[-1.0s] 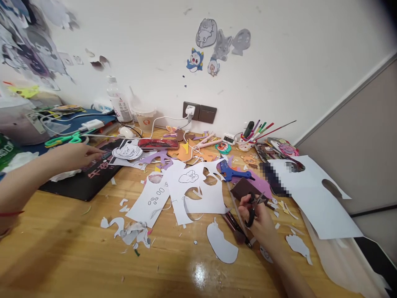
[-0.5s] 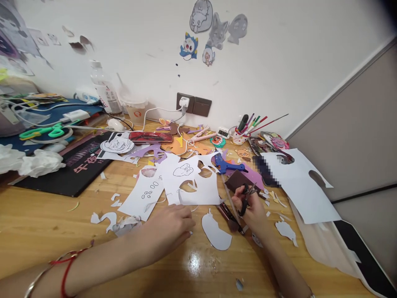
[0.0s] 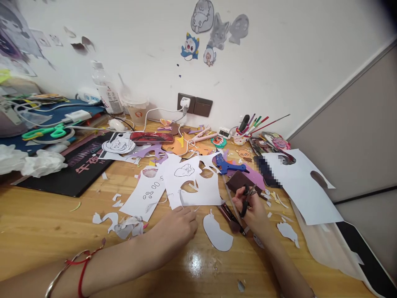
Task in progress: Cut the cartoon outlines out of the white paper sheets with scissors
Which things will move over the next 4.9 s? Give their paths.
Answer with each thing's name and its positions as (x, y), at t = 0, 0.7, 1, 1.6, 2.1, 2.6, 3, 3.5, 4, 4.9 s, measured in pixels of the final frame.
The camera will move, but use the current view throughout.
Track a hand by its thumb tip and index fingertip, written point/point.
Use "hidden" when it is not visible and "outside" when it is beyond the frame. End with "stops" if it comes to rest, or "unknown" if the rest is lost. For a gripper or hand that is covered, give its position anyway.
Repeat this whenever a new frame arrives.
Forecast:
left hand: (192, 230)/(189, 236) (190, 233)/(191, 233) (193, 235)/(191, 239) (194, 232)/(189, 237) (192, 230)/(192, 236) (193, 229)/(192, 237) (196, 242)/(192, 243) (196, 235)/(189, 242) (192, 239)/(189, 243) (171, 196)/(170, 200)

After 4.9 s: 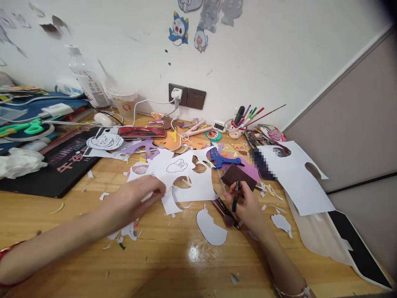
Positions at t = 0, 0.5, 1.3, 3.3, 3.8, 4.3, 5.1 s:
black-handled scissors: (234, 200) (234, 201) (234, 201) (236, 118) (245, 112) (249, 110) (256, 107)
white paper strip with small drawn ovals: (138, 173) (138, 173) (138, 173) (190, 99) (198, 102) (197, 106) (199, 97)
tiny white paper cutout: (164, 193) (80, 154) hidden hidden hidden hidden hidden
left hand: (161, 194)/(161, 197) (85, 147)/(71, 151) (117, 164)/(113, 160) (194, 114)/(193, 124) (197, 119)/(200, 128) (189, 107)/(192, 112) (191, 109)/(194, 116)
right hand: (227, 194)/(232, 191) (227, 194)/(232, 190) (226, 194)/(232, 190) (221, 111)/(234, 112) (225, 108)/(242, 104) unknown

